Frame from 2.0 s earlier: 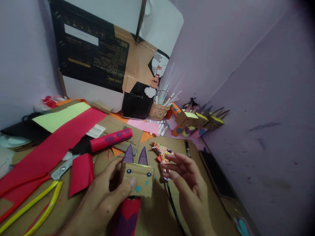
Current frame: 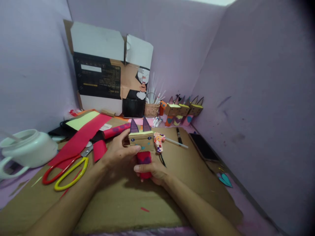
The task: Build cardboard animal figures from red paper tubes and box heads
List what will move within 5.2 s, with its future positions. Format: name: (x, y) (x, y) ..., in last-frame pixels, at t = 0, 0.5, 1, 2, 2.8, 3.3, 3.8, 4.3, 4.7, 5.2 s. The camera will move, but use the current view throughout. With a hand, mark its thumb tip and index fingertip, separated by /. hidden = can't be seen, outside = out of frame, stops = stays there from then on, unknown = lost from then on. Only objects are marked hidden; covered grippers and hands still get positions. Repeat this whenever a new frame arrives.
cardboard animal figure with box head and red tube body: (143, 150) (144, 157) (139, 142) (161, 137) (156, 139) (155, 141) (154, 142) (153, 142) (154, 142) (160, 139)
left hand: (143, 146)/(138, 131) (143, 155)/(143, 136) (139, 138)/(134, 117) (139, 140)/(141, 149) (142, 143)/(146, 144) (141, 144)/(145, 144) (141, 144)/(143, 144) (141, 144)/(143, 143) (141, 145)/(143, 144) (148, 145)/(154, 146)
right hand: (134, 169)/(135, 162) (133, 176)/(133, 163) (150, 164)/(144, 142) (169, 133)/(170, 126) (162, 136)/(162, 130) (157, 139)/(161, 128) (156, 141)/(162, 131) (157, 141)/(162, 130) (156, 141)/(162, 130) (165, 136)/(167, 126)

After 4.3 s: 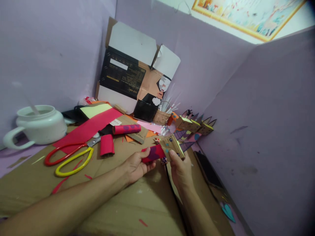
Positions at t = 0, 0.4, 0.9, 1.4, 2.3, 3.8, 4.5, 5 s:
cardboard animal figure with box head and red tube body: (165, 150) (165, 151) (174, 149) (168, 159) (158, 150) (168, 149) (159, 145) (163, 154)
left hand: (151, 148)/(153, 149) (151, 150)/(153, 149) (160, 152)/(165, 155) (161, 150)/(156, 141) (161, 146)/(162, 135) (162, 154)/(159, 133) (164, 156)/(161, 152) (161, 164)/(162, 159)
right hand: (170, 150)/(175, 141) (170, 150)/(175, 141) (182, 147)/(184, 138) (178, 153)/(176, 138) (143, 172)/(147, 162) (151, 165)/(156, 162) (160, 171)/(156, 154) (179, 159)/(175, 136)

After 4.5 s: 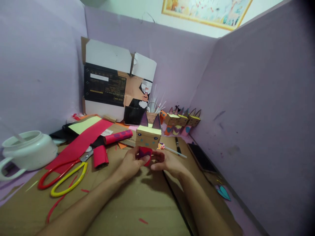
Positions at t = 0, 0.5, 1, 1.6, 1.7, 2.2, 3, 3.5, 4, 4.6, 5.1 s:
cardboard animal figure with box head and red tube body: (147, 146) (152, 154) (149, 156) (146, 155) (145, 155) (138, 141) (143, 147) (143, 149) (151, 141) (141, 149) (143, 150)
left hand: (152, 155)/(150, 152) (153, 163)/(154, 158) (146, 164)/(150, 147) (145, 156)/(143, 133) (146, 156)/(143, 134) (130, 137)/(133, 132) (140, 144)/(137, 144) (142, 147)/(140, 141) (135, 138)/(138, 137) (135, 148)/(137, 142) (139, 153)/(141, 137)
right hand: (151, 170)/(146, 155) (163, 155)/(160, 135) (157, 157)/(156, 137) (154, 155)/(153, 137) (151, 159)/(151, 138) (153, 162)/(148, 143) (140, 164)/(143, 158) (142, 164)/(142, 158) (156, 152)/(158, 139) (142, 165)/(148, 146) (146, 161)/(147, 153)

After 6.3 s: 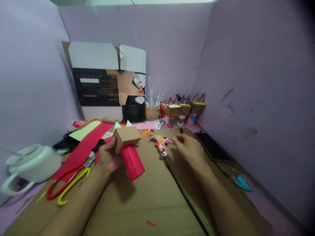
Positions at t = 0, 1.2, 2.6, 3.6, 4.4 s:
cardboard animal figure with box head and red tube body: (128, 147) (121, 145) (127, 153) (127, 154) (127, 149)
colorful patterned hot glue gun: (161, 142) (157, 146) (147, 166) (144, 169) (153, 140)
left hand: (118, 136)/(125, 130) (109, 135)/(117, 131) (118, 140)/(124, 136) (120, 141)/(126, 136) (117, 137)/(122, 134)
right hand: (174, 138)/(176, 138) (151, 161)/(153, 161) (154, 169)/(145, 159) (152, 171)/(143, 161) (153, 144)/(154, 147)

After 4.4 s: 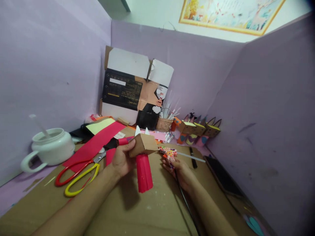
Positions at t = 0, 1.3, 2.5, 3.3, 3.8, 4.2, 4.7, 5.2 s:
cardboard animal figure with box head and red tube body: (143, 155) (153, 156) (156, 158) (156, 159) (156, 158) (156, 159) (157, 160) (154, 160)
left hand: (136, 141)/(141, 139) (146, 147)/(150, 142) (153, 151)/(154, 144) (156, 152)/(157, 144) (156, 152)/(157, 144) (157, 153)/(157, 144) (157, 153)/(156, 143) (150, 148)/(152, 143)
right hand: (168, 156)/(166, 160) (146, 180)/(151, 167) (150, 180)/(152, 169) (150, 180)/(153, 169) (151, 181)/(152, 168) (150, 181)/(152, 168) (151, 181)/(152, 169) (158, 179)/(149, 172)

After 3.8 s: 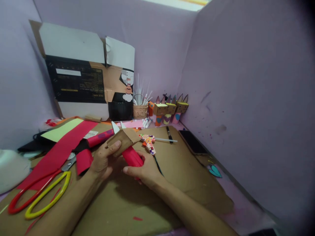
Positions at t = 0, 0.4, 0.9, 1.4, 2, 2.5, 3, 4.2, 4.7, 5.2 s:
cardboard animal figure with box head and red tube body: (126, 147) (126, 148) (127, 148) (123, 150) (120, 149) (120, 151) (125, 154) stops
black marker pen: (169, 135) (169, 135) (169, 135) (169, 135) (168, 134) (168, 123) (176, 131) (263, 98) (262, 99) (284, 108)
left hand: (123, 142)/(126, 134) (124, 142)/(126, 133) (124, 143)/(125, 133) (117, 139)/(121, 134) (114, 139)/(118, 134) (114, 140)/(117, 134) (121, 143)/(123, 139) (124, 145)/(126, 140) stops
right hand: (123, 170)/(126, 158) (121, 170)/(126, 158) (122, 170)/(125, 159) (124, 167)/(121, 163) (168, 134)/(169, 135) (169, 124)/(167, 122) (173, 130)/(178, 124) (252, 93)/(259, 87) (253, 94)/(254, 91) (268, 100)/(268, 96)

